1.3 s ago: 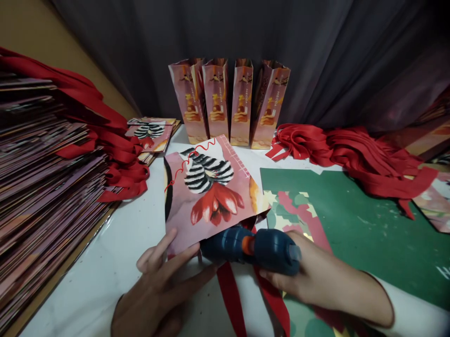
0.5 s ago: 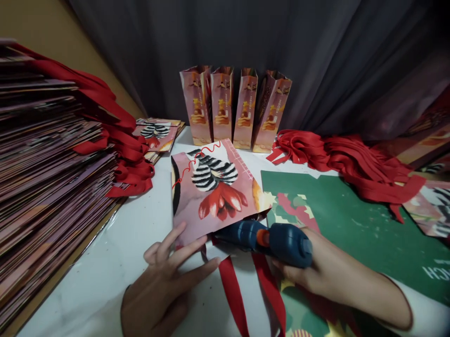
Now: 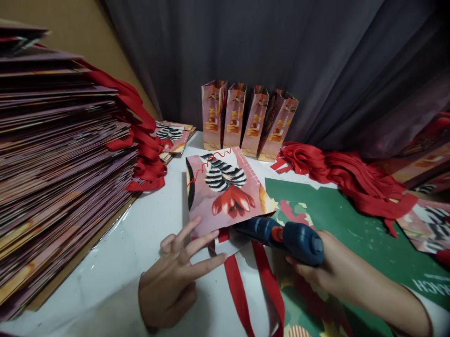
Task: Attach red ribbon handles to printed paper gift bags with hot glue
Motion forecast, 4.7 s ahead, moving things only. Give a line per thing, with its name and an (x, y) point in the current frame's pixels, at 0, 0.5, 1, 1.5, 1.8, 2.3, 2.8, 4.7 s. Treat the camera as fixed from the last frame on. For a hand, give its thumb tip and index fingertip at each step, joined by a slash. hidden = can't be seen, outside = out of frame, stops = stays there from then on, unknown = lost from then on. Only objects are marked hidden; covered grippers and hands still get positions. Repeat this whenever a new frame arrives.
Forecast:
pink printed paper gift bag: (225, 192) (224, 190) (218, 192) (215, 195) (215, 194) (221, 193) (225, 190) (219, 194)
blue hot glue gun: (281, 236) (285, 234) (284, 232) (270, 240) (297, 242) (304, 250) (257, 236) (297, 226)
left hand: (189, 278)/(226, 257) (188, 285)/(226, 259) (191, 288)/(225, 261) (195, 287)/(229, 259) (192, 287)/(225, 262) (188, 290)/(224, 265) (188, 286)/(224, 265) (193, 290)/(225, 267)
right hand: (302, 266)/(297, 263) (300, 259)/(307, 264) (314, 254)/(304, 253) (311, 256)/(303, 263) (320, 274)/(320, 273) (307, 291)/(296, 262) (269, 268)/(266, 251) (316, 251)/(325, 248)

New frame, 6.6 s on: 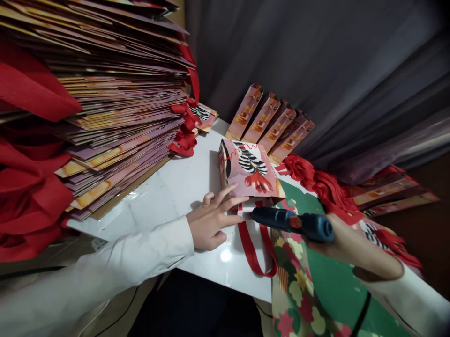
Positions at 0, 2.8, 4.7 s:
left hand: (218, 232)/(244, 222) (221, 227)/(245, 222) (239, 208)/(240, 208)

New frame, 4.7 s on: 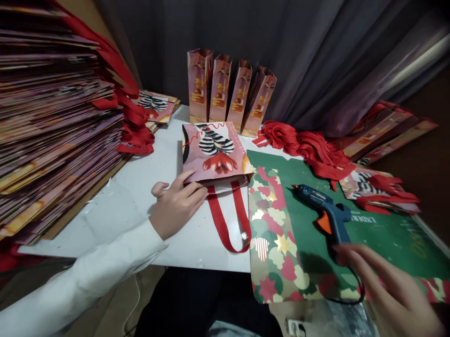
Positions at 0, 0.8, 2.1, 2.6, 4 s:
left hand: (202, 194)/(206, 193) (198, 192)/(217, 186) (221, 198)/(225, 187) (219, 200)/(225, 187) (214, 196)/(210, 193)
right hand: (325, 248)/(312, 239) (239, 198)/(229, 184) (241, 190)/(237, 189) (250, 189)/(249, 185) (247, 191)/(243, 188)

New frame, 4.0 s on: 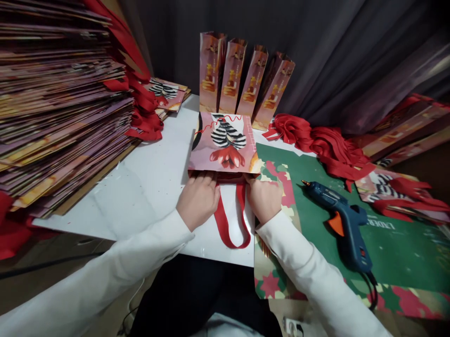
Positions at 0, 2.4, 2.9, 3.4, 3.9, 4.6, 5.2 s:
red ribbon handle: (233, 217) (233, 217) (233, 217) (233, 217) (233, 217) (233, 217) (225, 203)

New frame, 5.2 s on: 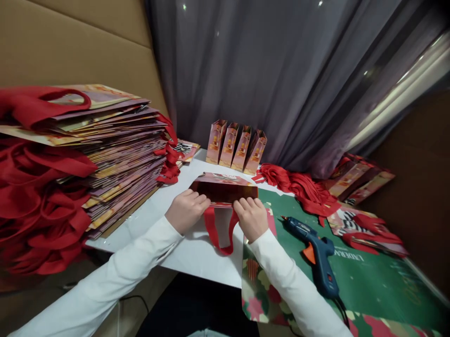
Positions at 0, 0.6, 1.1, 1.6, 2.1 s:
pink printed paper gift bag: (224, 187) (228, 194) (229, 199) (229, 201) (229, 196)
red ribbon handle: (221, 229) (220, 239) (222, 241) (223, 241) (220, 247)
left hand: (208, 201)/(209, 203) (209, 216)/(214, 215) (207, 213)/(212, 215) (208, 219)/(211, 220) (222, 223)/(225, 222)
right hand: (238, 204)/(235, 208) (235, 216)/(233, 217) (248, 217)/(244, 217) (247, 220)/(246, 224) (236, 221)/(231, 223)

